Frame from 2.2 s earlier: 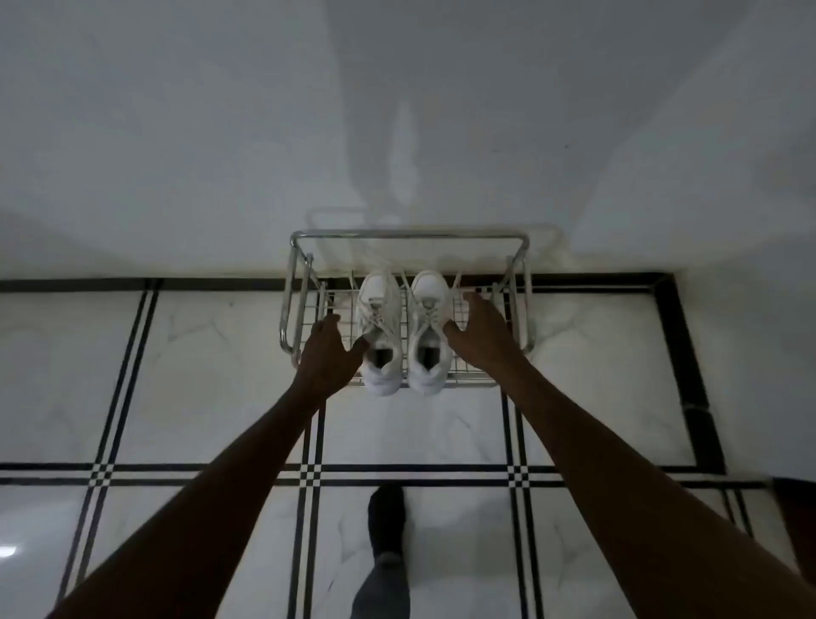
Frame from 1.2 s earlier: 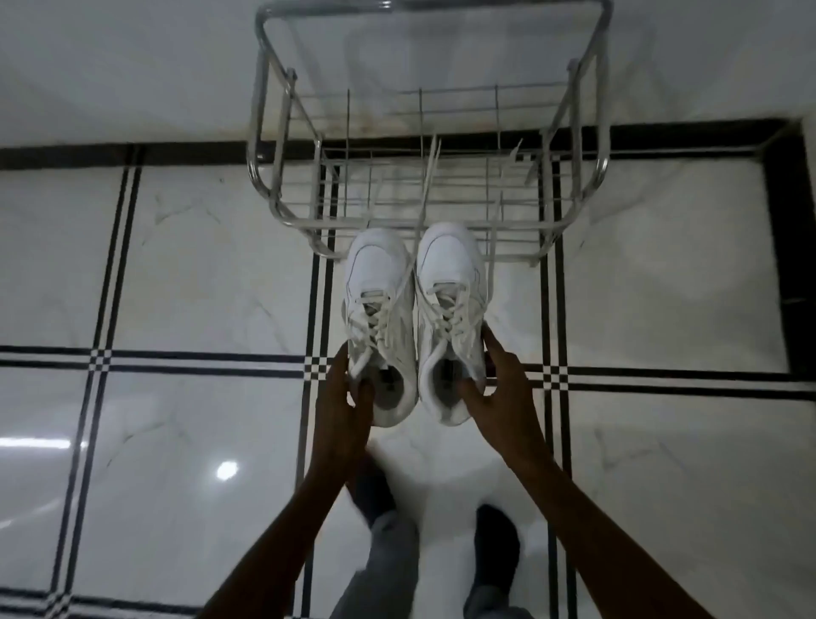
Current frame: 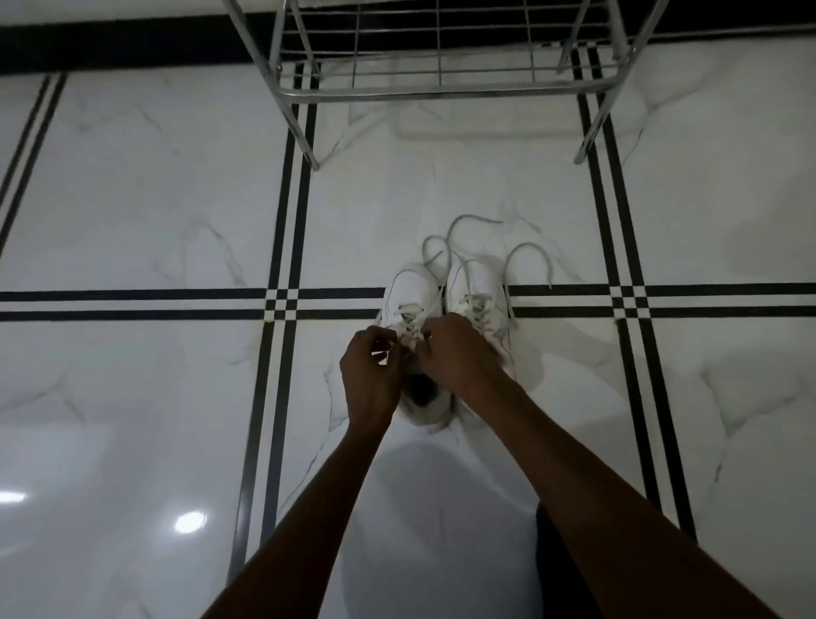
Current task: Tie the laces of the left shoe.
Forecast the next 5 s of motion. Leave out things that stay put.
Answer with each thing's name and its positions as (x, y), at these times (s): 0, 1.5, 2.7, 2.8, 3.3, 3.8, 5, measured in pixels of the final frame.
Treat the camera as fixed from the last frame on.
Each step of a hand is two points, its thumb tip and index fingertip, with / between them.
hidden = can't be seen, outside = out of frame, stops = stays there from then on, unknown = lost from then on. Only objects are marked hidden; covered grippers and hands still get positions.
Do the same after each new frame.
white sneaker: (416, 340) (391, 366) (397, 355) (396, 355) (396, 355) (393, 358) (385, 366)
left hand: (400, 342)/(397, 337) (349, 272)/(367, 275) (286, 349)/(280, 361) (306, 347)/(298, 355) (364, 349)/(368, 349) (337, 370)/(344, 352) (342, 340)/(351, 363)
right hand: (416, 337)/(426, 342) (379, 330)/(366, 331) (448, 304)/(463, 323) (435, 308)/(457, 304) (427, 344)/(413, 341) (426, 343)/(428, 351) (417, 340)/(419, 342)

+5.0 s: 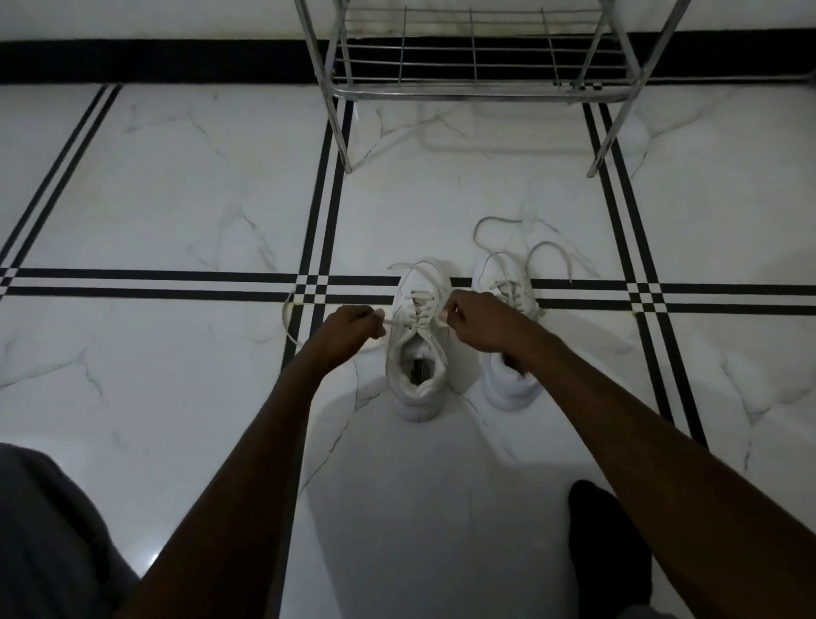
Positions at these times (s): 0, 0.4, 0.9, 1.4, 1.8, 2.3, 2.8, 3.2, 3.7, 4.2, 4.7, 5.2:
white sneaker: (418, 340) (416, 340) (418, 341) (419, 342) (419, 340) (419, 340) (424, 337) (424, 338) (423, 338) (424, 338) (424, 339) (387, 328)
left hand: (379, 311)/(385, 335) (390, 268)/(400, 290) (402, 286)/(415, 269) (406, 295)/(415, 273) (407, 300)/(390, 270) (407, 300)/(421, 288) (361, 319)/(373, 317) (372, 327)/(378, 331) (394, 332)/(402, 304) (368, 339)/(386, 335) (374, 334)/(384, 340) (350, 299)/(366, 318)
right hand: (451, 314)/(451, 319) (443, 252)/(430, 275) (439, 296)/(439, 280) (416, 282)/(411, 293) (424, 306)/(421, 301) (420, 291)/(425, 286) (488, 320)/(492, 319) (494, 314)/(489, 312) (459, 328)/(445, 310) (478, 324)/(463, 330) (472, 322)/(463, 326) (418, 341)/(413, 311)

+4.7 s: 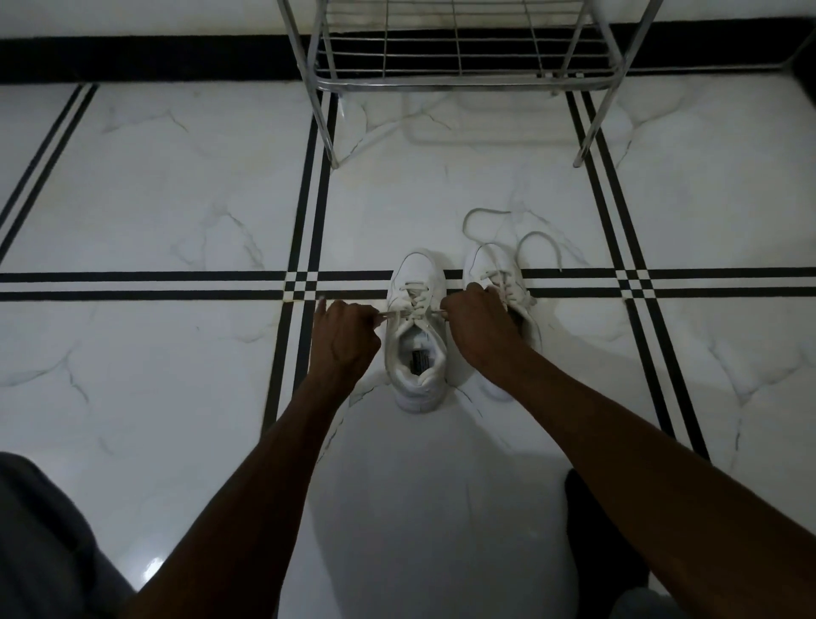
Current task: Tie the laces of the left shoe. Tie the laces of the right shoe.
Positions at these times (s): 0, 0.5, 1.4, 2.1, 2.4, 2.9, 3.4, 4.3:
white sneaker: (417, 331) (378, 321) (384, 315) stops
white sneaker: (502, 320) (502, 320) (499, 318) (464, 327) stops
left hand: (365, 328)/(376, 334) (340, 293)/(357, 312) (496, 318)/(492, 294) (454, 306)/(449, 307) (437, 307)/(439, 303) (474, 298)/(464, 318) (445, 239)/(456, 262) (440, 286)/(441, 266)
right hand: (464, 312)/(455, 317) (410, 333)/(404, 304) (502, 315)/(505, 305) (479, 302)/(478, 302) (479, 302)/(478, 300) (475, 293)/(471, 292) (454, 300)/(439, 297) (470, 289)/(477, 278)

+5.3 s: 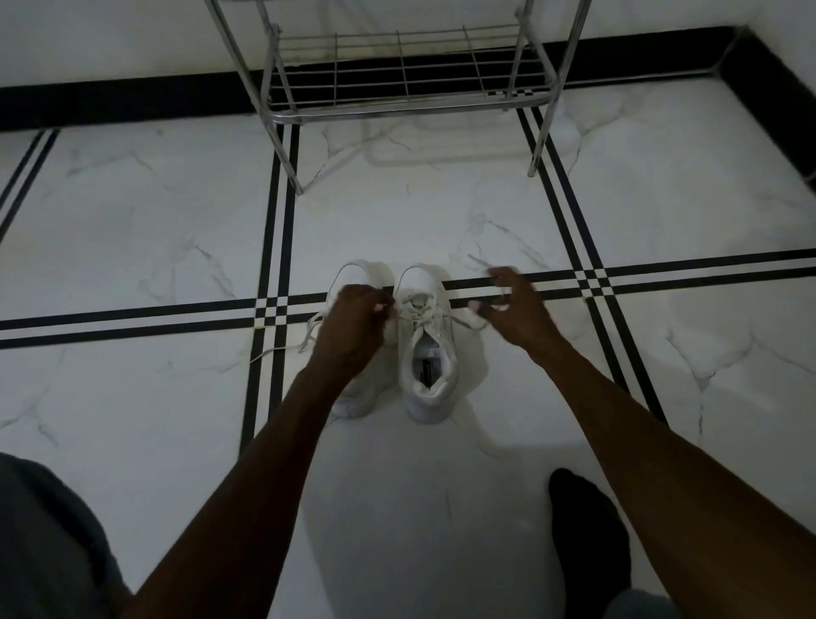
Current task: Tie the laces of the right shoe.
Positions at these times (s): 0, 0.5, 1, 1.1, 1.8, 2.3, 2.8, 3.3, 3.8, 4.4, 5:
left hand: (386, 313)/(392, 308) (363, 335)/(378, 335) (388, 332)/(407, 337) (382, 338)/(400, 337) (391, 343)/(401, 339) (396, 323)/(396, 329) (404, 275)/(417, 288) (416, 295)/(420, 284) (417, 294)/(401, 278) (404, 295)/(399, 276) (389, 313)/(395, 307)
right hand: (470, 308)/(487, 282) (469, 334)/(457, 324) (455, 327)/(447, 324) (459, 329)/(448, 325) (463, 330)/(461, 328) (470, 320)/(474, 334) (453, 265)/(438, 271) (432, 292)/(432, 287) (429, 281)/(425, 281) (431, 295)/(431, 292) (468, 306)/(471, 306)

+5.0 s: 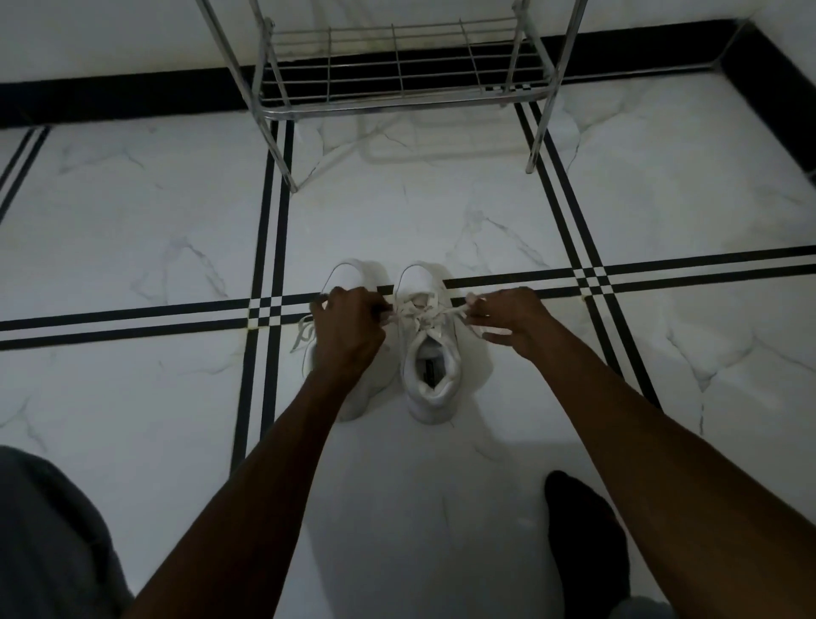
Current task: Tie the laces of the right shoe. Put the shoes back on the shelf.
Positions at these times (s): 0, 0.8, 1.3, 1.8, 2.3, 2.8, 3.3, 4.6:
white sneaker: (339, 337) (339, 337) (339, 337) (339, 337) (346, 338) (365, 295) outside outside
white sneaker: (427, 342) (429, 342) (429, 342) (432, 340) (421, 331) (427, 299) (529, 0) outside
left hand: (384, 314)/(390, 307) (390, 335)/(402, 310) (366, 350)/(390, 338) (386, 315)/(376, 293) (354, 344)/(332, 326) (357, 325)/(346, 302) (360, 83)/(324, 26) outside
right hand: (464, 306)/(468, 306) (457, 328)/(449, 298) (477, 326)/(462, 327) (448, 324)/(458, 316) (427, 344)/(441, 332) (439, 314)/(447, 311) (574, 9)/(559, 24) outside

